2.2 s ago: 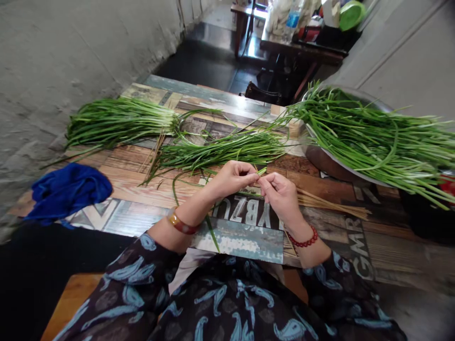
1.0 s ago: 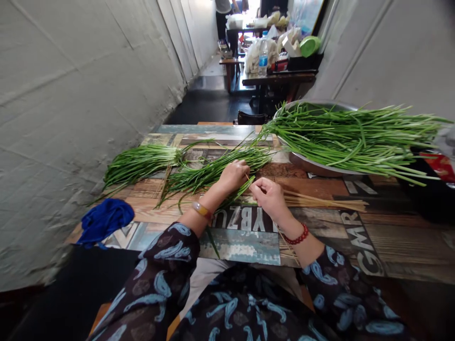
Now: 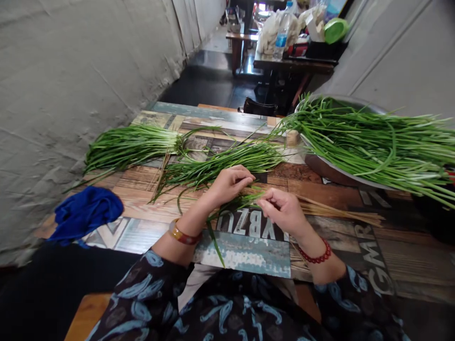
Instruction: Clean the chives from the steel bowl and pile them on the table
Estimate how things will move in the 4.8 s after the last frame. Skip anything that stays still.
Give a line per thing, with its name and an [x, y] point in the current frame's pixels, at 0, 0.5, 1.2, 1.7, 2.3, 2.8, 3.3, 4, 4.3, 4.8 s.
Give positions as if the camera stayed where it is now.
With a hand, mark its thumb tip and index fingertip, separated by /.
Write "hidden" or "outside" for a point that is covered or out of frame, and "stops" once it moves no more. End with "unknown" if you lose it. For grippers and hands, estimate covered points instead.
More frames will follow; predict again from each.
bamboo skewer: [274, 216] [277, 215] [276, 216] [277, 214] [282, 211] [284, 213] [283, 214] [281, 215] [279, 214] [277, 214]
small bunch of chives: [237, 203] [245, 200] [250, 199] [251, 199] [255, 198] [248, 199] [242, 201] [246, 197] stops
single chive stalk: hidden hidden hidden hidden hidden [241, 156] [230, 161] [237, 181] stops
left hand: [252, 179]/[255, 183] [252, 173]/[254, 174] [255, 176]/[256, 176] [256, 166]/[255, 166] [274, 163]/[273, 166] [261, 149]/[257, 145] [252, 154]/[250, 157] [260, 178]/[259, 179] [259, 178]/[260, 183] [258, 177]/[257, 181]
right hand: [259, 200]/[260, 206] [258, 202]/[259, 208] [261, 199]/[261, 207] [261, 198]/[261, 206] [266, 194]/[264, 201] [268, 194]/[267, 202] [270, 195]/[266, 199] [266, 191]/[263, 195] stops

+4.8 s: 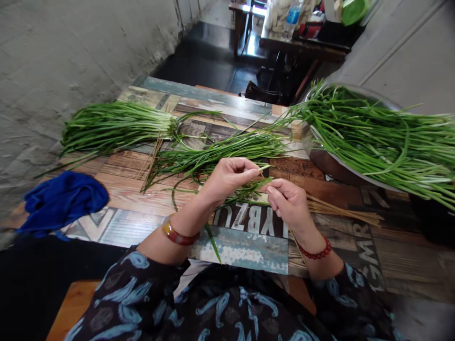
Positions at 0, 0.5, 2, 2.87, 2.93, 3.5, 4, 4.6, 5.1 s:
bamboo skewer: [280, 212] [280, 210] [278, 212] [281, 214] [280, 213] [284, 223] [287, 217] [289, 220] [283, 218]
left hand: [263, 172]/[260, 176] [262, 173]/[258, 177] [261, 174]/[258, 180] [263, 178]/[256, 188] [262, 178]/[256, 186] [258, 171]/[255, 165] [259, 155]/[258, 155] [258, 168]/[254, 166] [261, 172]/[259, 173]
right hand: [267, 188]/[261, 192] [266, 188]/[261, 192] [265, 187]/[259, 192] [263, 184]/[261, 185] [263, 184]/[260, 184] stops

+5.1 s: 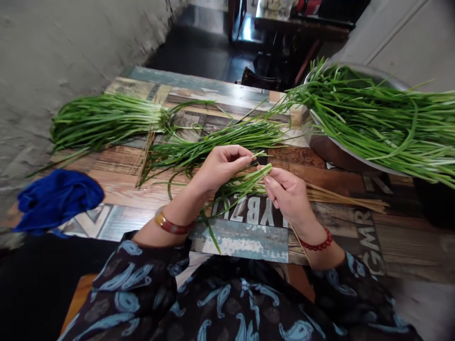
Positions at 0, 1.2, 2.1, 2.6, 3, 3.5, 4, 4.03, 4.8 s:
small bunch of chives: [246, 183] [244, 185] [234, 183] [234, 185] [234, 190] [238, 191] [238, 184] [238, 184] [243, 182]
single chive stalk: [235, 164] [237, 173] hidden hidden hidden hidden hidden hidden hidden
single chive stalk: hidden hidden hidden hidden hidden hidden [222, 158] [223, 158] [236, 166]
left hand: [257, 161]/[255, 163] [260, 169]/[259, 174] [261, 170]/[247, 180] [262, 175]/[248, 185] [246, 151]/[248, 152] [239, 159]/[238, 160] [246, 149]/[242, 154] [246, 149]/[243, 154] [257, 162]/[252, 166]
right hand: [265, 178]/[255, 172] [263, 177]/[263, 174] [260, 179]/[258, 184] [258, 179]/[257, 187] [257, 192]/[257, 199] [259, 191]/[258, 200] [262, 186]/[260, 194] [263, 185]/[260, 193] [264, 180]/[256, 184]

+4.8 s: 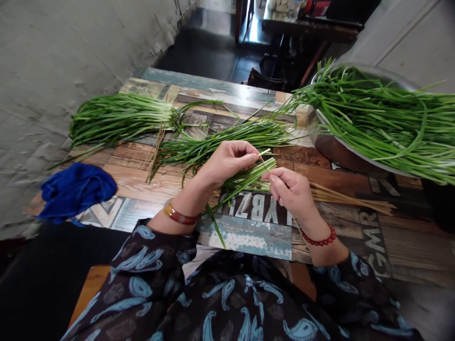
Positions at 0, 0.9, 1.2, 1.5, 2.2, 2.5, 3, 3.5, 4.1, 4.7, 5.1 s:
bamboo skewer: [284, 201] [283, 201] [283, 201] [283, 200] [283, 202] [282, 202] [287, 199] [283, 198] [281, 197] [276, 194] [275, 194]
small bunch of chives: [248, 178] [248, 179] [248, 178] [249, 178] [248, 178] [246, 178] [243, 179] [240, 180] [239, 181] [244, 176] [248, 174]
left hand: [263, 159]/[258, 162] [263, 159]/[258, 162] [262, 158]/[258, 163] [262, 158]/[259, 164] [264, 159]/[259, 166] [264, 163]/[256, 171] [269, 166]/[253, 176] [268, 168]/[254, 174] [272, 169]/[257, 183] [254, 148]/[254, 151] [254, 152]/[255, 153]
right hand: [269, 177]/[261, 181] [269, 177]/[261, 181] [269, 178]/[261, 180] [269, 178]/[261, 180] [269, 176]/[262, 181] [268, 176]/[262, 180] [267, 176]/[271, 153] [268, 175]/[264, 155] [266, 174]/[263, 154] [265, 176]/[260, 183] [265, 175]/[261, 181]

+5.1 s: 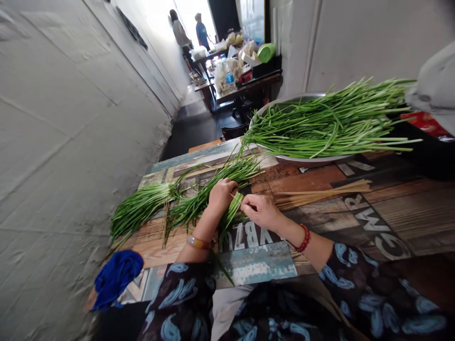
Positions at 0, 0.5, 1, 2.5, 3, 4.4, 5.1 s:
left hand: [236, 189]/[239, 190] [229, 188]/[230, 187] [227, 192]/[230, 185] [229, 193]/[232, 196] [228, 193]/[233, 196] [227, 192]/[231, 198] [226, 192]/[230, 198]

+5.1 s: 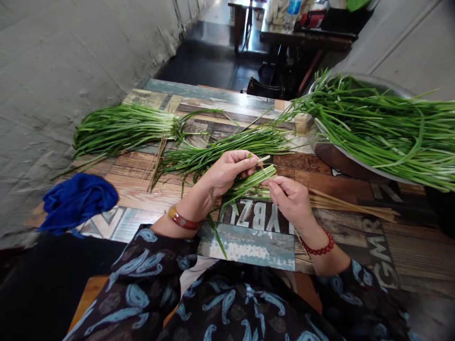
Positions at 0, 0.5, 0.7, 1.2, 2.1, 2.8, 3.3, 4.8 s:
left hand: [262, 160]/[257, 169] [262, 160]/[257, 168] [262, 161]/[258, 169] [263, 163]/[260, 171] [268, 166]/[261, 173] [270, 170]/[255, 182] [250, 150]/[249, 157] [242, 154]/[241, 156]
right hand: [269, 184]/[261, 187] [269, 184]/[261, 187] [269, 185]/[261, 187] [268, 184]/[262, 188] [267, 182]/[263, 190] [267, 182]/[262, 190] [265, 195]/[263, 206] [266, 195]/[265, 207]

